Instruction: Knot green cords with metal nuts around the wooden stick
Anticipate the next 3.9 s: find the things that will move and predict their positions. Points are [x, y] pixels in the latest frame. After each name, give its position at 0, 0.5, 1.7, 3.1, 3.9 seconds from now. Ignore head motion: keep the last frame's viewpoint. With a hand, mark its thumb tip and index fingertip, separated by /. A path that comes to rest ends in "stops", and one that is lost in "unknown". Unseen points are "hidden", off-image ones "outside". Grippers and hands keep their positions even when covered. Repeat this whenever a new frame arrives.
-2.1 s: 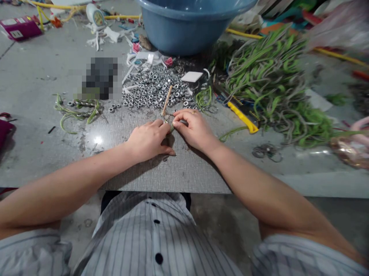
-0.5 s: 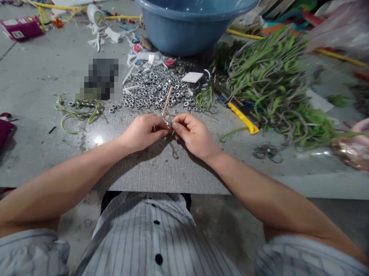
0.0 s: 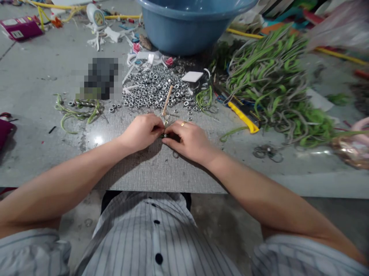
left hand: [159, 130]/[162, 133] [161, 139]/[163, 139] [160, 137]/[162, 137] [168, 143]/[158, 120] [163, 145]/[151, 115]
right hand: [162, 139]/[165, 137] [165, 141]/[166, 138] [168, 144]/[163, 143] [168, 139]/[165, 124] [169, 141]/[182, 116]

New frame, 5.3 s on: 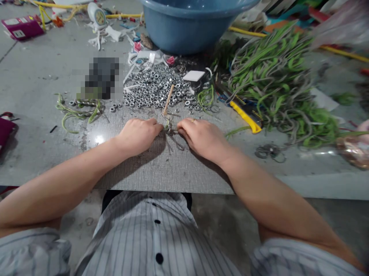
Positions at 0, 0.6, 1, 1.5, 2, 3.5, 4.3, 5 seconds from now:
left hand: [149, 133]/[157, 131] [163, 135]/[156, 131] [158, 135]/[156, 134] [158, 139]/[154, 140] [157, 135]/[156, 133] [154, 140]/[154, 142] [155, 141]/[154, 144] [158, 129]/[152, 129]
right hand: [180, 130]/[177, 133] [171, 138]/[172, 132] [174, 138]/[175, 138] [174, 141]/[176, 141] [174, 135]/[174, 137] [177, 147]/[180, 151] [178, 150]/[180, 152] [177, 125]/[177, 128]

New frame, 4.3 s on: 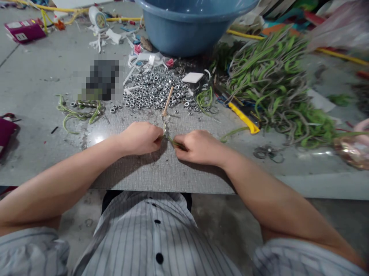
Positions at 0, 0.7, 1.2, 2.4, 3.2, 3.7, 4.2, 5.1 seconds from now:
left hand: [155, 142]/[154, 144] [157, 129]/[152, 130] [149, 131]/[156, 130] [155, 132]/[163, 131] [152, 130]/[160, 131] [154, 131]/[165, 130] [153, 132]/[163, 131] [153, 133]/[162, 131]
right hand: [177, 150]/[180, 153] [176, 126]/[177, 129] [183, 120]/[180, 116] [187, 117]/[179, 116] [185, 121]/[171, 121] [176, 130]/[166, 131] [179, 130]/[167, 133] [173, 132]/[164, 127]

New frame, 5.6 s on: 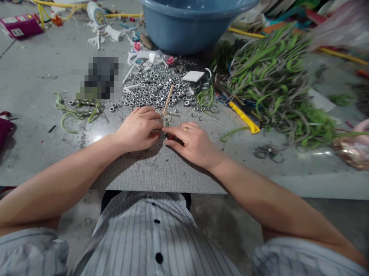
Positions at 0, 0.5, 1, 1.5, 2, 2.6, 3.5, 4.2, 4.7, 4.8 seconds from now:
left hand: [157, 133]/[161, 131] [157, 133]/[160, 132] [158, 121]/[157, 129] [141, 126]/[139, 130] [144, 128]/[142, 135] [163, 129]/[161, 136] [162, 132]/[168, 134] [166, 131]/[168, 135] [164, 131]/[166, 134] [162, 132]/[164, 135]
right hand: [164, 142]/[160, 132] [163, 141]/[159, 130] [189, 118]/[185, 119] [184, 127]/[183, 129] [183, 125]/[180, 128] [160, 141]/[171, 142] [173, 135]/[175, 140] [170, 128]/[175, 138] [170, 132]/[171, 136] [169, 134]/[171, 137]

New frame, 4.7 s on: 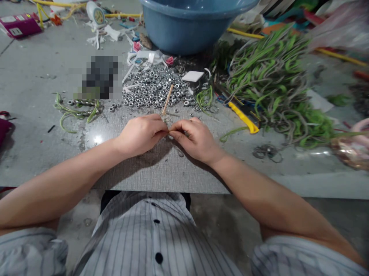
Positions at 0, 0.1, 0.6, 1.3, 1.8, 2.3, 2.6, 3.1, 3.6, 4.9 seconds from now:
left hand: [164, 131]/[166, 134] [161, 132]/[163, 135] [153, 136]/[155, 140] [153, 136]/[156, 139] [157, 136]/[159, 138] [162, 140]/[162, 137] [160, 139]/[160, 138] [160, 142]/[159, 138] [164, 140]/[162, 137] [165, 132]/[164, 138]
right hand: [170, 132]/[170, 136] [169, 134]/[170, 137] [169, 138]/[169, 141] [168, 139]/[166, 139] [167, 138]/[166, 140] [168, 139]/[169, 141] [174, 138]/[176, 141] [177, 134]/[179, 140] [183, 134]/[187, 136] [172, 135]/[160, 127]

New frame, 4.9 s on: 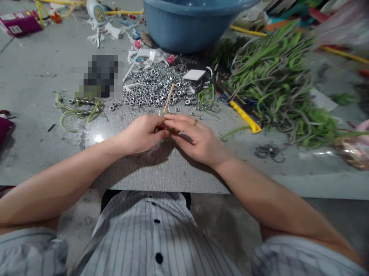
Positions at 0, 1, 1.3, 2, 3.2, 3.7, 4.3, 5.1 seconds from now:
left hand: [165, 131]/[164, 137] [165, 131]/[163, 135] [159, 137]/[161, 140] [154, 138]/[158, 138] [156, 138]/[157, 141] [153, 139]/[156, 142] [151, 138]/[153, 141] [147, 138]/[150, 141]
right hand: [173, 135]/[161, 126] [171, 133]/[165, 135] [168, 140]/[165, 141] [169, 139]/[167, 144] [167, 140]/[162, 139] [175, 140]/[174, 140] [176, 139]/[175, 142] [175, 139]/[169, 140]

